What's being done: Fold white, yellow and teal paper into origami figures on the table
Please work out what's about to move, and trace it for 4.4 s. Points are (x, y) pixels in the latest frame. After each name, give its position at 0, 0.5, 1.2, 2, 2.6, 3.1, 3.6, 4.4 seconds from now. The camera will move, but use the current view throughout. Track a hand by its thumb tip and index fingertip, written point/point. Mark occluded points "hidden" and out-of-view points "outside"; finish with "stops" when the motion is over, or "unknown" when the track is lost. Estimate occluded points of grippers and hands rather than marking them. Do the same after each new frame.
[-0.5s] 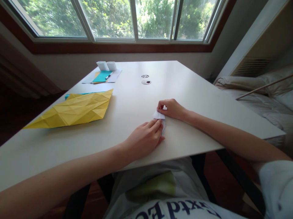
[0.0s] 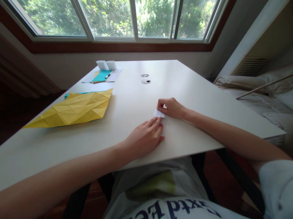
right hand: (160, 108)/(159, 109) (160, 108)/(160, 109) (160, 108)/(159, 110) (161, 117)/(161, 116) stops

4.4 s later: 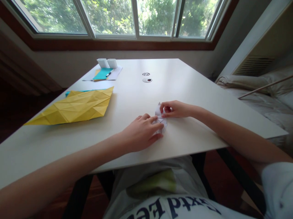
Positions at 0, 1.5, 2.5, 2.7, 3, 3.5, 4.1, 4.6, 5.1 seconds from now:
white origami crane: (160, 118) (158, 119) (157, 116) (156, 116) (158, 109) (154, 104) (156, 100) (156, 105) (154, 111)
left hand: (161, 135)/(163, 128) (147, 119)/(155, 119) (148, 117)/(154, 111) (150, 115)/(152, 113) (148, 109)/(150, 108) (153, 104)/(151, 107) (147, 103)/(148, 101) (155, 112)/(152, 101) (152, 113)/(152, 102)
right hand: (162, 117)/(162, 114) (159, 115)/(159, 113) (160, 112)/(158, 111) (162, 112)/(157, 111) (161, 116)/(154, 108) (157, 104)/(157, 106) (159, 100)/(161, 102) (158, 105)/(157, 102) (158, 109)/(161, 111)

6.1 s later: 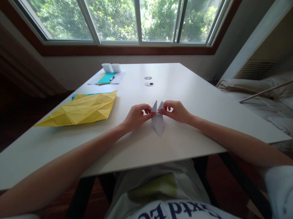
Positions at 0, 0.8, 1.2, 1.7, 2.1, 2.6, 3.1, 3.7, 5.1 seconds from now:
white origami crane: (157, 117) (157, 118) (157, 118) (156, 119) (155, 120) (154, 121) (154, 121) (152, 120) (156, 105)
left hand: (155, 113)/(153, 114) (149, 115)/(148, 115) (149, 116)/(148, 116) (159, 116)/(156, 112) (158, 115)/(155, 114) (159, 112)/(157, 112) (159, 112)/(156, 111) (157, 107)/(156, 106) (156, 108)/(151, 105)
right hand: (159, 111)/(162, 113) (162, 112)/(163, 112) (164, 113)/(165, 113) (159, 113)/(161, 112) (165, 106)/(155, 100) (163, 108)/(156, 103) (162, 108)/(160, 108) (160, 108)/(160, 107) (162, 107)/(165, 108)

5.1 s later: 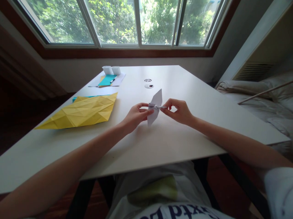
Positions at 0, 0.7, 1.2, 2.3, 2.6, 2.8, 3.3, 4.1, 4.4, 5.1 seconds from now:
white origami crane: (156, 108) (157, 111) (157, 109) (153, 107) (156, 105) (159, 108) (158, 109) (158, 118) (156, 107) (161, 103)
left hand: (156, 110)/(151, 107) (157, 113)/(153, 106) (155, 112)/(151, 104) (151, 108)/(148, 104) (154, 110)/(152, 105) (154, 108)/(152, 109) (156, 111)/(152, 112) (153, 111)/(152, 109) (146, 106)/(143, 103) (149, 108)/(146, 106)
right hand: (162, 110)/(164, 111) (162, 103)/(161, 103) (165, 101)/(165, 101) (165, 100)/(165, 96) (160, 105)/(162, 105) (163, 103)/(164, 103) (162, 105)/(163, 106) (163, 111)/(162, 109) (166, 99)/(165, 93) (168, 98)/(170, 100)

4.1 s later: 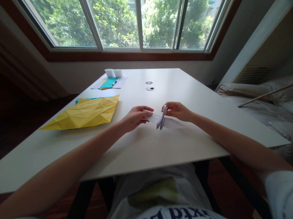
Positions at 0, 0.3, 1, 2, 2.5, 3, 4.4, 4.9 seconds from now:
white origami crane: (160, 120) (157, 109) (163, 104) (193, 86) (192, 87) (191, 86) (192, 88) (192, 85)
creased yellow paper sheet: (86, 113) (86, 113) (86, 113) (86, 113) (86, 113) (86, 113) (97, 111) (92, 108)
left hand: (154, 114)/(153, 112) (148, 108)/(145, 106) (151, 110)/(148, 109) (142, 107)/(142, 106) (145, 109)/(145, 109) (140, 105)/(140, 105) (106, 108)/(102, 110) (125, 102)/(123, 104)
right hand: (164, 113)/(163, 112) (167, 102)/(166, 96) (169, 101)/(171, 103) (196, 85)/(198, 85) (195, 86)/(198, 87) (196, 84)/(196, 85) (196, 88)/(199, 85) (194, 83)/(194, 83)

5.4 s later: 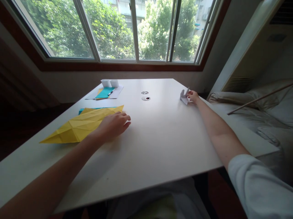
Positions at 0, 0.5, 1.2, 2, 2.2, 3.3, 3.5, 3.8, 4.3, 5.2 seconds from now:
creased yellow paper sheet: (86, 124) (85, 124) (76, 126) (62, 131) (63, 132) (141, 130) (146, 132) (150, 135) (153, 139) (153, 136)
left hand: (129, 122)/(128, 123) (129, 121)/(128, 122) (115, 121)/(112, 116) (104, 118)/(100, 119) (100, 110)/(97, 111) (131, 127)/(137, 125) (142, 134)/(145, 128) (149, 139)/(148, 128) (153, 144)/(150, 123) (133, 142)/(131, 116)

